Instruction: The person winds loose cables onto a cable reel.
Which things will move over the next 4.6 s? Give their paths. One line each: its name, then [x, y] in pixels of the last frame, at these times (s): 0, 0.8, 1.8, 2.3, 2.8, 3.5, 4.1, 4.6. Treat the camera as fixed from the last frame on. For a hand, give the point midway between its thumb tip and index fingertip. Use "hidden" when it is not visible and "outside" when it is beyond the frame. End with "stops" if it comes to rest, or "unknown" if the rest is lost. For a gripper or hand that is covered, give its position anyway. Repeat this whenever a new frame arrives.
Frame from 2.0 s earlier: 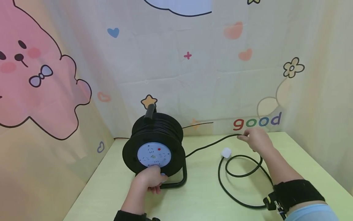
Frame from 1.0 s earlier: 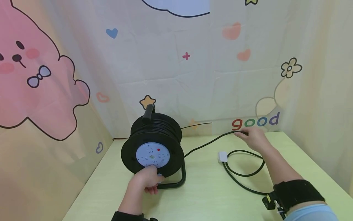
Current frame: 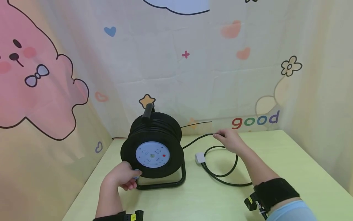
black power cable with white plug: [237, 158] [215, 165] [233, 160] [246, 158] [256, 164] [245, 160] [243, 162] [231, 159]
left hand: [144, 173] [134, 153] [136, 147] [136, 148] [136, 148] [136, 148] [142, 140] [154, 138]
right hand: [214, 136] [190, 141] [219, 142] [232, 135] [233, 125] [237, 130] [227, 132] [219, 132]

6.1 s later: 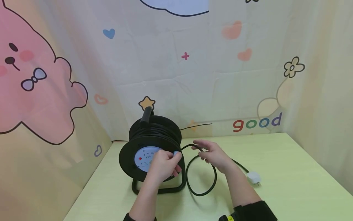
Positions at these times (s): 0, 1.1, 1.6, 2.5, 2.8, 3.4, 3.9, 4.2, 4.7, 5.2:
black power cable with white plug: [215, 171] [238, 169] [261, 156] [264, 156] [261, 163] [252, 170] [235, 169] [228, 171] [217, 175] [212, 179]
left hand: [182, 157] [182, 161] [182, 163] [182, 165] [182, 169] [179, 171] [169, 179] [162, 183] [149, 182] [140, 178]
right hand: [197, 145] [226, 144] [240, 137] [242, 134] [239, 134] [229, 136] [216, 138] [210, 140] [199, 144] [192, 147]

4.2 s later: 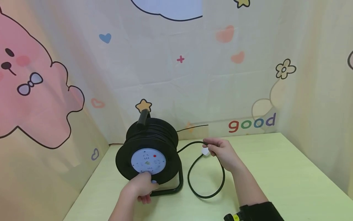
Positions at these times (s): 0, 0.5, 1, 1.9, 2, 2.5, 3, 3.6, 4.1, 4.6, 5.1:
black power cable with white plug: [223, 171] [213, 175] [208, 179] [229, 143] [230, 144] [239, 141] [241, 136] [241, 138] [233, 140] [219, 145] [208, 164]
left hand: [159, 184] [146, 183] [137, 180] [133, 178] [133, 178] [133, 177] [133, 177] [132, 176] [129, 169] [130, 157] [139, 147]
right hand: [206, 141] [195, 145] [188, 148] [222, 142] [223, 142] [235, 140] [236, 135] [235, 134] [225, 135] [210, 137] [199, 140]

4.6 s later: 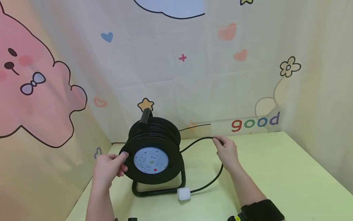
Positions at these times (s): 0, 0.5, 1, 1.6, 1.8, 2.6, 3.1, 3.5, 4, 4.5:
black power cable with white plug: [222, 145] [211, 164] [214, 155] [228, 142] [235, 139] [241, 138] [236, 138] [228, 139] [215, 143] [202, 150]
left hand: [133, 156] [142, 146] [143, 145] [142, 145] [142, 145] [140, 146] [145, 144] [154, 146] [175, 154] [180, 167]
right hand: [213, 137] [201, 140] [205, 143] [224, 141] [231, 139] [249, 139] [244, 139] [236, 141] [218, 144] [203, 151]

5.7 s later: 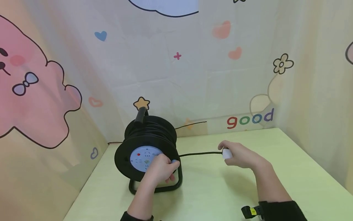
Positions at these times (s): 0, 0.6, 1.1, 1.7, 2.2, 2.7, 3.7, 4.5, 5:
black power cable with white plug: [211, 152] [209, 147] [203, 153] [190, 160] [181, 167] [179, 167] hidden hidden hidden
left hand: [177, 166] [176, 166] [175, 171] [160, 180] [144, 180] [141, 180] [127, 167] [131, 150] [138, 143]
right hand: [221, 152] [221, 144] [211, 149] [193, 157] [180, 165] [182, 162] [185, 129] [182, 136] unknown

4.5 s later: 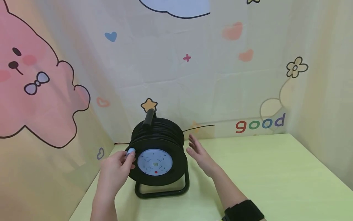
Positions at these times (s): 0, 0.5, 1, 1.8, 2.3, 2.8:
black power cable with white plug: hidden hidden [127, 144] [136, 125] [143, 120] [156, 122]
left hand: [139, 153] [147, 145] [161, 145] [183, 158] [185, 164] [184, 168]

